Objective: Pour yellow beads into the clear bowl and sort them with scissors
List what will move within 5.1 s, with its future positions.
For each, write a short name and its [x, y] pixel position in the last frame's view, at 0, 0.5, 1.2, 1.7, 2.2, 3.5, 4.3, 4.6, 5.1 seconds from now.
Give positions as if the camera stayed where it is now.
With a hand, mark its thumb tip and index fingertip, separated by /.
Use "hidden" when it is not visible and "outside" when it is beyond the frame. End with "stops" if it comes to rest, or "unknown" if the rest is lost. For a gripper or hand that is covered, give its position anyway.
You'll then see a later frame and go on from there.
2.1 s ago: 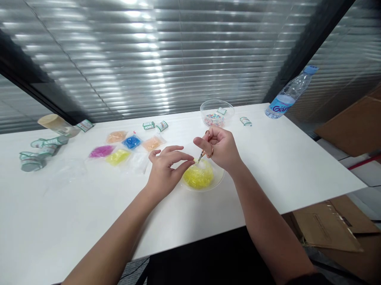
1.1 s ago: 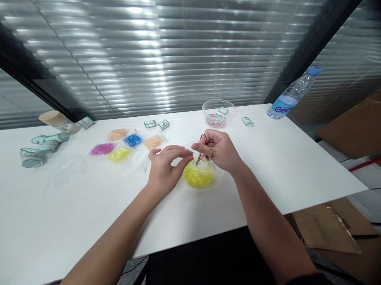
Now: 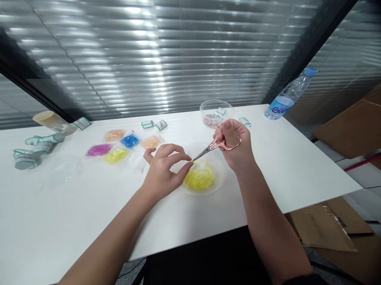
rose-gold scissors: [213, 146] [215, 147] [215, 147] [217, 145] [217, 145] [218, 147] [218, 153] [217, 155] [212, 155]
left hand: [189, 162]/[190, 162] [191, 163]/[192, 165] [193, 163]/[195, 164] [196, 165]/[193, 157] [195, 162]/[193, 162] [197, 165]/[193, 165] [193, 169]/[197, 171] [192, 168]/[195, 172] [193, 166]/[194, 171]
right hand: [225, 119]/[225, 137] [232, 118]/[227, 139] [248, 117]/[229, 137] [244, 110]/[233, 136] [241, 111]/[230, 135] [237, 113]/[230, 138] [238, 119]/[229, 144] [234, 122]/[229, 141] [228, 124]/[224, 144]

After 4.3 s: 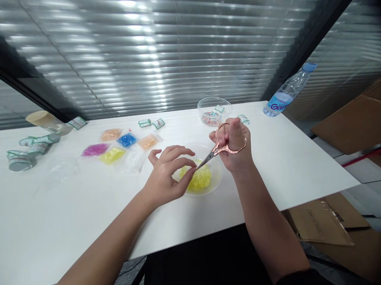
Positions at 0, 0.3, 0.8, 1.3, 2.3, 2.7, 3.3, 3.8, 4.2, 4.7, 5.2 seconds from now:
rose-gold scissors: [215, 151] [214, 154] [208, 154] [206, 155] [209, 148] [200, 152] [198, 154] [199, 152] [208, 147] stops
left hand: [191, 167]/[194, 170] [189, 167]/[193, 171] [191, 165]/[191, 169] [190, 164]/[191, 169] [180, 157]/[183, 160] [177, 156]/[183, 162] [187, 161]/[183, 168] [186, 162]/[184, 169] [186, 163]/[187, 163] stops
right hand: [234, 116]/[226, 142] [231, 120]/[226, 139] [224, 122]/[221, 142] [217, 126]/[219, 143] [207, 128]/[221, 145] [190, 148]/[206, 146] [186, 152]/[203, 149] [188, 147]/[206, 149] [216, 118]/[219, 138] [219, 116]/[222, 137] [222, 114]/[221, 136]

